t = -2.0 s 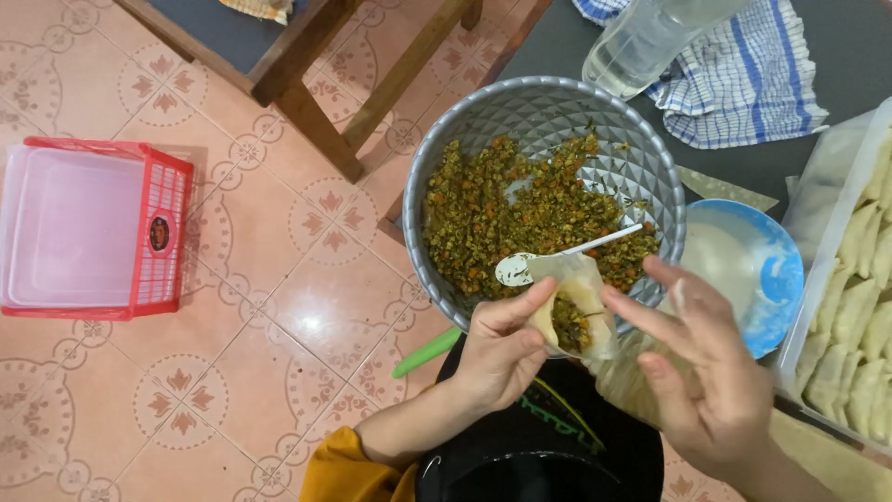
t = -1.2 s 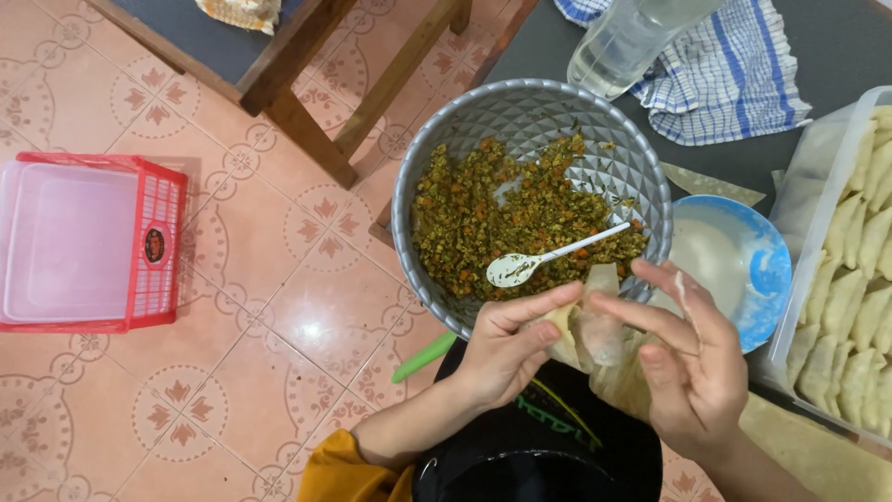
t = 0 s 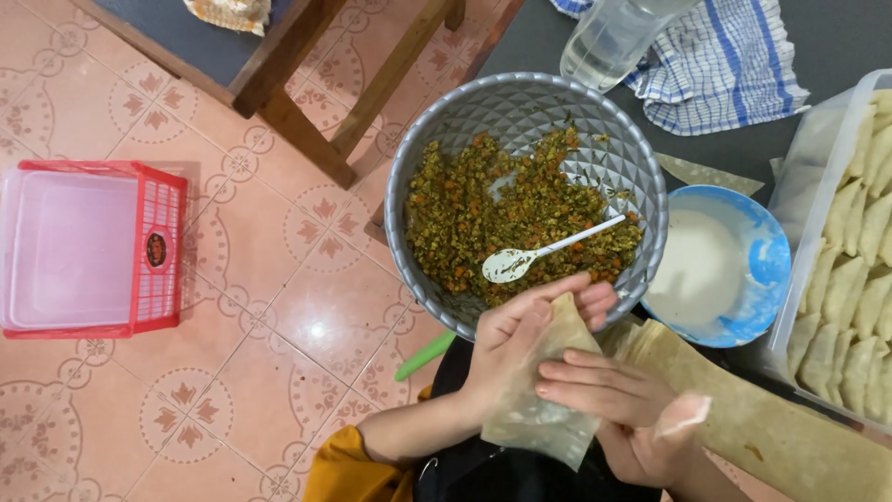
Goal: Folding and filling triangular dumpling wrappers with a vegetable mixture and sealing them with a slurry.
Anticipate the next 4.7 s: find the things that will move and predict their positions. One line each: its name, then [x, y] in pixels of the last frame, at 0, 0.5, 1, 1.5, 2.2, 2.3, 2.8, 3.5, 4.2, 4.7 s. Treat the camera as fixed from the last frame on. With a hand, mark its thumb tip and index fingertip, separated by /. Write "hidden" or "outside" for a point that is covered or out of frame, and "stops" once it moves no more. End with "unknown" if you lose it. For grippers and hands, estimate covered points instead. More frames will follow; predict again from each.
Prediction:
pale dumpling wrapper: [549, 383] [594, 377] [676, 349] [642, 350] [617, 321] [639, 346] [644, 348] [651, 367] [632, 335] [651, 364]
left hand: [547, 301]/[585, 274] [586, 379]/[602, 265] [574, 359]/[585, 344] [586, 320]/[635, 334] [594, 339]/[618, 312] [608, 361]/[636, 345] [600, 368]/[643, 332] [603, 373]/[615, 355] [611, 377]/[618, 323] [622, 386]/[643, 304]
right hand: [583, 395]/[548, 379] [609, 347]/[674, 257] [664, 359]/[704, 321] [639, 391]/[653, 376] [784, 323]/[744, 300] [733, 339]/[691, 327] [642, 380]/[718, 316] [662, 385]/[733, 331] [697, 374]/[675, 356] [678, 357]/[718, 317]

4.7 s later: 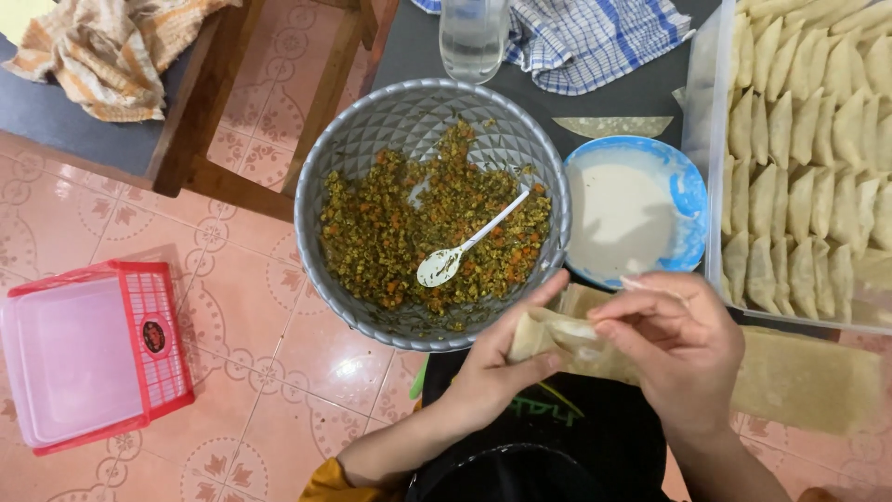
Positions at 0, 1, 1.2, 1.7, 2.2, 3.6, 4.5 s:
pale dumpling wrapper: [560, 339] [560, 346] [544, 334] [537, 333] [589, 344] [875, 276] [875, 276]
left hand: [557, 363]/[558, 277] [568, 357]/[589, 315] [556, 344]/[578, 316] [553, 323]/[574, 314] [573, 346]/[600, 307] [583, 313]/[601, 287] [575, 332]/[589, 286]
right hand: [604, 321]/[630, 272] [600, 364]/[646, 296] [617, 342]/[592, 336] [619, 355]/[614, 340] [607, 377]/[664, 334] [583, 394]/[615, 333] [592, 336]/[621, 297]

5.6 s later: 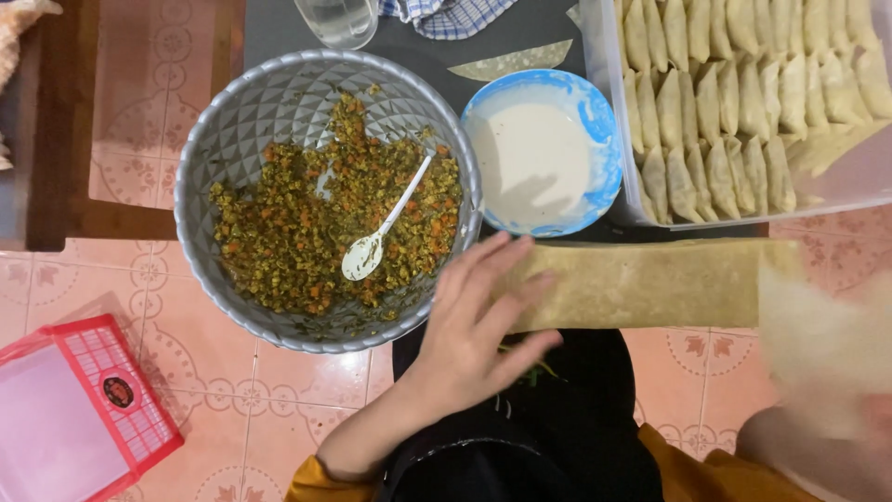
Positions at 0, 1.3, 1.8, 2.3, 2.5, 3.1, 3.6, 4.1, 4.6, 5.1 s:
white plastic spoon: [385, 226] [385, 226] [385, 226] [385, 226] [385, 226] [385, 226] [384, 239] [372, 200] [399, 233] [332, 256]
pale dumpling wrapper: [825, 342] [531, 348] [491, 347] [479, 339] [471, 317] [493, 343] [226, 348] [199, 337] [218, 324] [323, 277]
left hand: [552, 346]/[545, 283] [476, 328]/[488, 250] [418, 342]/[355, 277] [434, 332]/[465, 294] [404, 343]/[436, 276] [442, 381]/[468, 301] [262, 398]/[209, 332] [229, 378]/[183, 325] [247, 364]/[198, 314] [330, 319]/[285, 260]
right hand: [720, 422]/[724, 384] [553, 320]/[589, 307] [534, 328]/[528, 228] [549, 283]/[613, 216] [538, 367]/[562, 248] [524, 299]/[535, 221] [392, 238]/[341, 222] [387, 203]/[347, 201] [410, 223]/[389, 200] [403, 282]/[375, 275]

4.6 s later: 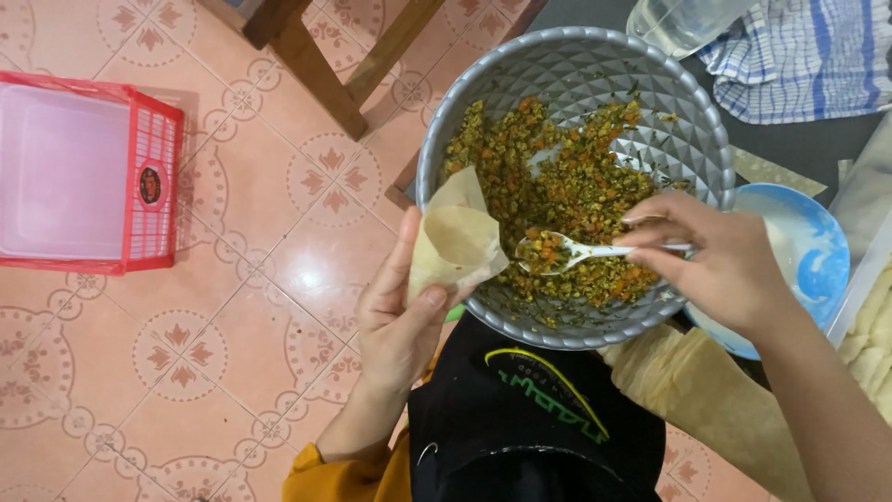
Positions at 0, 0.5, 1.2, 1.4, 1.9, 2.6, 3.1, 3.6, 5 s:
white plastic spoon: [599, 251] [608, 252] [559, 255] stops
pale dumpling wrapper: [456, 243] [560, 259] [603, 305] [602, 317] [622, 314] [681, 369] [624, 295] [668, 354] [648, 387]
left hand: [442, 290]/[416, 217] [545, 298]/[520, 219] [565, 351]/[573, 282] [581, 344]/[594, 269] [599, 313]/[607, 265] [632, 364]/[651, 280] [595, 308]/[620, 309] [638, 383]/[670, 315] [610, 331]/[635, 364]
right hand: [637, 254]/[632, 224] [690, 321]/[693, 306] [623, 375]/[662, 295] [628, 392]/[645, 349] [694, 398]/[760, 351] [646, 381]/[733, 313] [768, 327]/[735, 268] [779, 363]/[770, 334] [670, 393]/[750, 330]

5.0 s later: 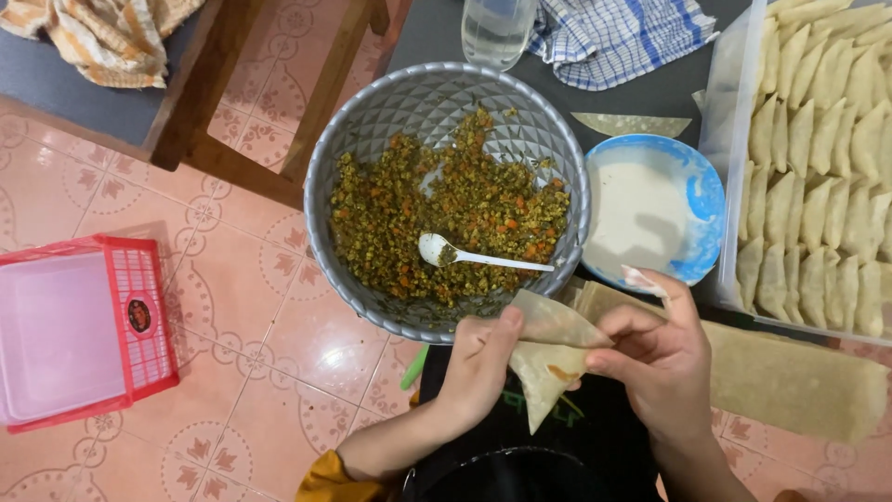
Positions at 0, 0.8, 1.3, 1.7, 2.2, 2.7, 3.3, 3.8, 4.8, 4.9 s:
pale dumpling wrapper: [552, 356] [553, 322] [551, 321] [559, 332] [872, 369] outside outside stops
pale dumpling wrapper: hidden hidden hidden hidden [760, 344] [760, 344] [760, 344] [733, 343] [811, 432] [820, 444]
left hand: [514, 314]/[556, 336] [545, 355]/[554, 290] [561, 339]/[564, 273] [547, 323]/[562, 261] [619, 378]/[633, 280] [613, 334]/[634, 287] [592, 319]/[616, 281] [568, 321]/[590, 280] [615, 362]/[627, 294] [668, 419]/[690, 300]
right hand: [589, 354]/[645, 271] [623, 342]/[596, 333] [599, 333]/[638, 302] [617, 367]/[636, 349] [815, 354]/[878, 339] outside [640, 373]/[674, 339] [588, 326]/[638, 282] unknown

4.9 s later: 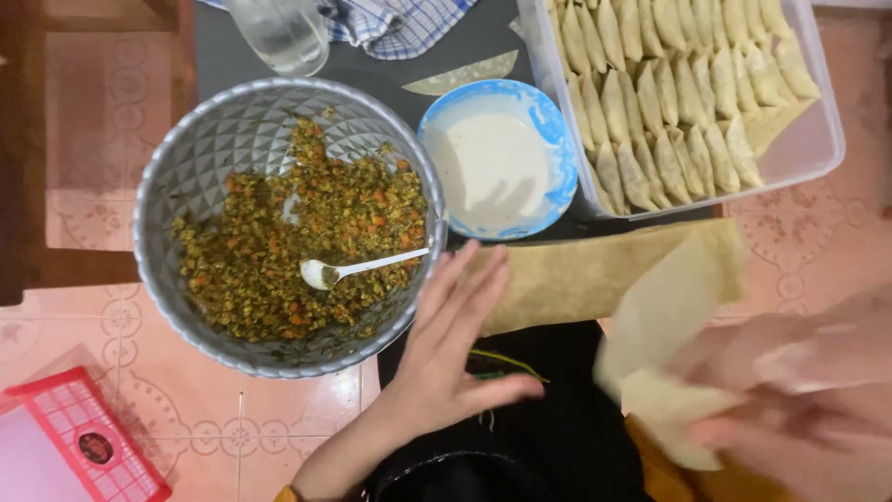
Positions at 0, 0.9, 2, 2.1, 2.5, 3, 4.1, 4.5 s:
pale dumpling wrapper: [666, 349] [486, 337] [471, 361] [463, 361] [458, 346] [430, 327] [437, 357] [235, 406]
left hand: [537, 380]/[502, 265] [460, 380]/[469, 306] [419, 347]/[397, 276] [415, 346]/[374, 279] [393, 345]/[435, 311] [375, 312]/[399, 274] [408, 395]/[418, 317] [234, 459]/[205, 380]
right hand: [833, 361]/[891, 279] [517, 295]/[515, 210] [500, 348]/[450, 349] [487, 382]/[496, 255] [483, 315]/[488, 228] [498, 396]/[519, 278] [467, 307]/[467, 209] [353, 304]/[301, 250]

